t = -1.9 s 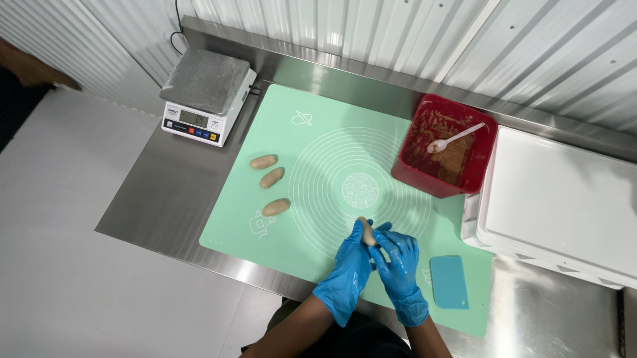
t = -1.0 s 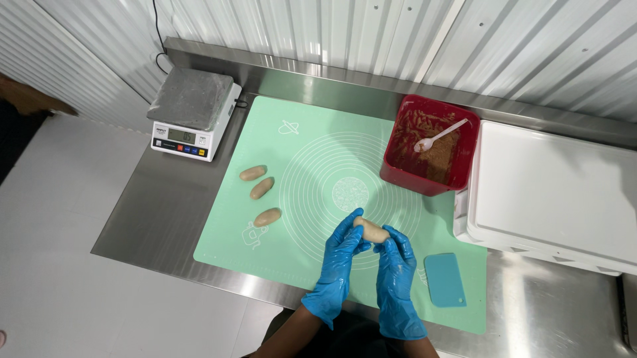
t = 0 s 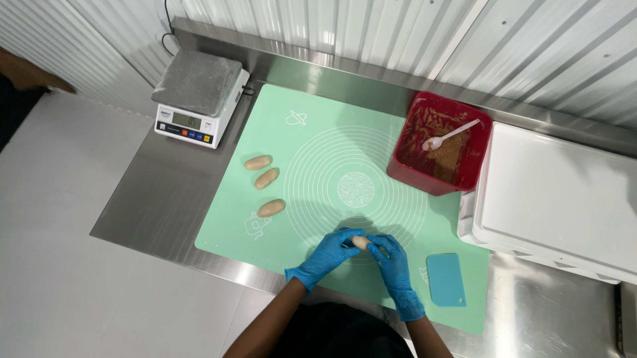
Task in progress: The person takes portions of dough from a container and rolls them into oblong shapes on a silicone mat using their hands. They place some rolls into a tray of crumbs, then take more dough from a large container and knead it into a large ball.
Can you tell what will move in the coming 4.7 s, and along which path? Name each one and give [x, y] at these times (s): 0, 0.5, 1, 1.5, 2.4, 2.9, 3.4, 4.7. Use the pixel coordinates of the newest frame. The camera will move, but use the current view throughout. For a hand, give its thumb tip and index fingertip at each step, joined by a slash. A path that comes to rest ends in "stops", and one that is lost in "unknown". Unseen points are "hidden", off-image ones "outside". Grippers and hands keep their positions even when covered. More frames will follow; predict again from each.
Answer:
oblong dough roll: [361, 243] [358, 239] [377, 227] stops
oblong dough roll: [271, 208] [271, 208] [287, 208] [304, 208] [363, 231] [363, 241] [355, 242] [353, 223]
left hand: [360, 247]/[364, 234] [326, 240]/[327, 224] [278, 222]/[285, 199] [303, 204]/[312, 195] [338, 215]/[369, 207] [356, 231]/[364, 197] [345, 222]/[362, 199] [332, 200]/[363, 189]
right hand: [370, 248]/[370, 239] [363, 245]/[357, 226] [377, 234]/[374, 214] [363, 228]/[363, 209] [393, 218]/[386, 193] [393, 239]/[383, 202] [390, 240]/[382, 198] [352, 248]/[381, 202]

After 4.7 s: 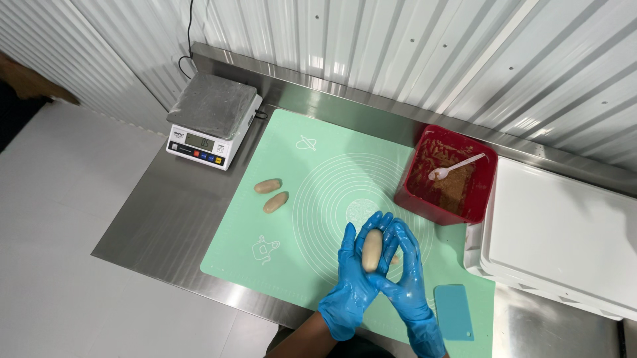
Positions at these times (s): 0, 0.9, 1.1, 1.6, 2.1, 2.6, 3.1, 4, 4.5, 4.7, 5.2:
oblong dough roll: [371, 250] [389, 257] [379, 258] [393, 242] [476, 288] outside outside outside hidden hidden hidden
oblong dough roll: [268, 186] [268, 186] [268, 186] [283, 188] [247, 176] [357, 272] [410, 290] [604, 338] outside outside outside
left hand: [350, 226]/[379, 216] [384, 242]/[384, 215] [368, 234]/[366, 206] [281, 197]/[281, 184] [242, 177]/[242, 170] [340, 248]/[341, 240] [390, 279]/[392, 269] [547, 326]/[533, 302] [625, 336]/[609, 292] [621, 334]/[604, 290] [548, 291]/[590, 281]
right hand: [368, 274]/[398, 230] [416, 250]/[401, 224] [403, 243]/[383, 225] [390, 248]/[399, 231] [465, 293]/[452, 275] outside outside outside/[618, 325] [635, 338]/[595, 296] outside/[599, 300] outside

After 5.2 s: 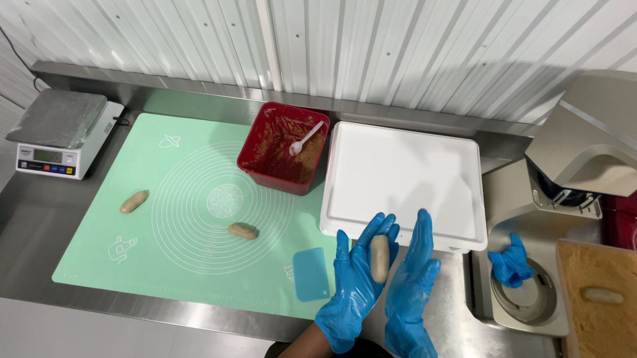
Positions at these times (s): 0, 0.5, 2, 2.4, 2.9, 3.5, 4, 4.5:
oblong dough roll: [379, 258] [380, 266] [371, 283] [372, 284] [369, 278] [368, 243] [398, 253] [600, 346]
left hand: [338, 229]/[382, 214] [351, 245]/[388, 228] [379, 277]/[388, 276] [382, 280]/[386, 273] [378, 258]/[396, 251] [348, 226]/[359, 207] [395, 243]/[406, 228] [295, 251]/[299, 243]
right hand: [435, 256]/[427, 219] [428, 261]/[411, 217] [391, 278]/[384, 262] [394, 283]/[385, 266] [390, 260]/[387, 236] [376, 265]/[384, 259] [403, 267]/[400, 251] [597, 349]/[601, 343]

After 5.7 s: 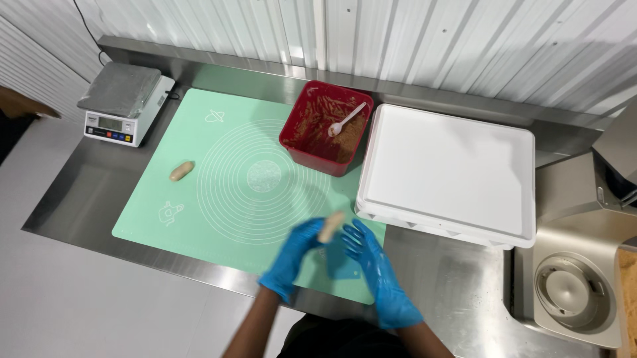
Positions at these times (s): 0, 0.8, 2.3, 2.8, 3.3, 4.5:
oblong dough roll: [331, 227] [411, 246] [413, 265] [403, 259] [403, 240] [502, 282]
left hand: [316, 225]/[329, 223] [397, 232]/[408, 208] [412, 242]/[423, 225] [392, 230]/[413, 216] [382, 221]/[399, 208] [493, 264]/[509, 245]
right hand: [371, 237]/[358, 225] [430, 240]/[423, 210] [425, 248]/[422, 242] [422, 257]/[413, 244] [413, 263]/[418, 247] [525, 287]/[514, 256]

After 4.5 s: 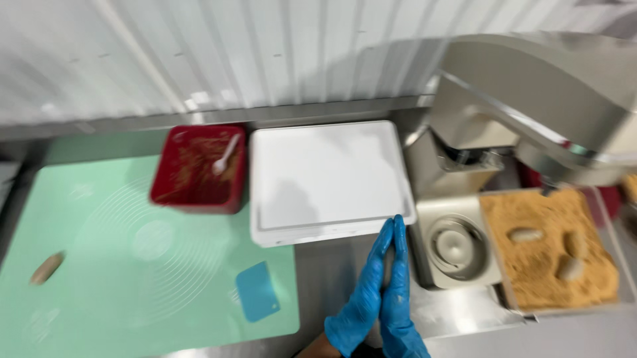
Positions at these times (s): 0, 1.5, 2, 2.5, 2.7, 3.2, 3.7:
oblong dough roll: [47, 268] [47, 268] [42, 270] [46, 269] [108, 265] [238, 263] [277, 267]
left hand: [374, 253]/[388, 228] [54, 288]/[15, 279] [64, 273]/[43, 259] [61, 274]/[53, 263] [108, 268]/[116, 254] [204, 250]/[217, 217] [231, 262]/[268, 216]
right hand: [411, 259]/[401, 232] [378, 216]/[377, 207] unknown

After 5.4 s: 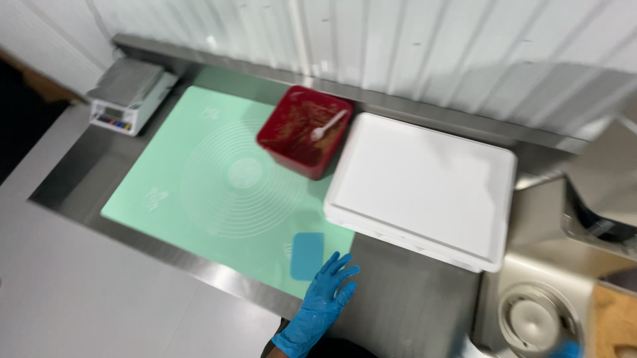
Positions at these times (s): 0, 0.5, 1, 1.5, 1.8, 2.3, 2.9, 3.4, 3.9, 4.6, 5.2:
white container lid: [423, 186] [430, 188] [439, 163] [448, 85] [454, 77] [459, 90] [464, 94] [465, 93] [468, 79] [479, 76] [479, 76]
large white dough container: [408, 245] [408, 245] [408, 245] [408, 245] [408, 245] [408, 245] [408, 245] [428, 192] [427, 192] [433, 192] [433, 192]
blue plastic dough scraper: [308, 256] [308, 256] [308, 256] [308, 256] [308, 256] [308, 256] [308, 256] [308, 256] [308, 256] [308, 256] [399, 205]
left hand: [354, 287]/[356, 269] [252, 251]/[257, 236] [341, 189]/[351, 154] [378, 52]/[372, 30] [381, 44]/[366, 1] [379, 80]/[355, 39] [325, 253]/[314, 207] [367, 234]/[371, 229] [362, 231]/[370, 226] [287, 249]/[294, 244] [335, 222]/[346, 221]
right hand: [572, 330]/[601, 326] [392, 242]/[399, 224] [412, 194]/[405, 184] [539, 79]/[563, 54] [544, 77]/[587, 28] [525, 91]/[561, 45] [412, 215]/[463, 205] [455, 89]/[483, 40] [471, 70]/[499, 12] [347, 251]/[350, 246] [410, 223]/[417, 217]

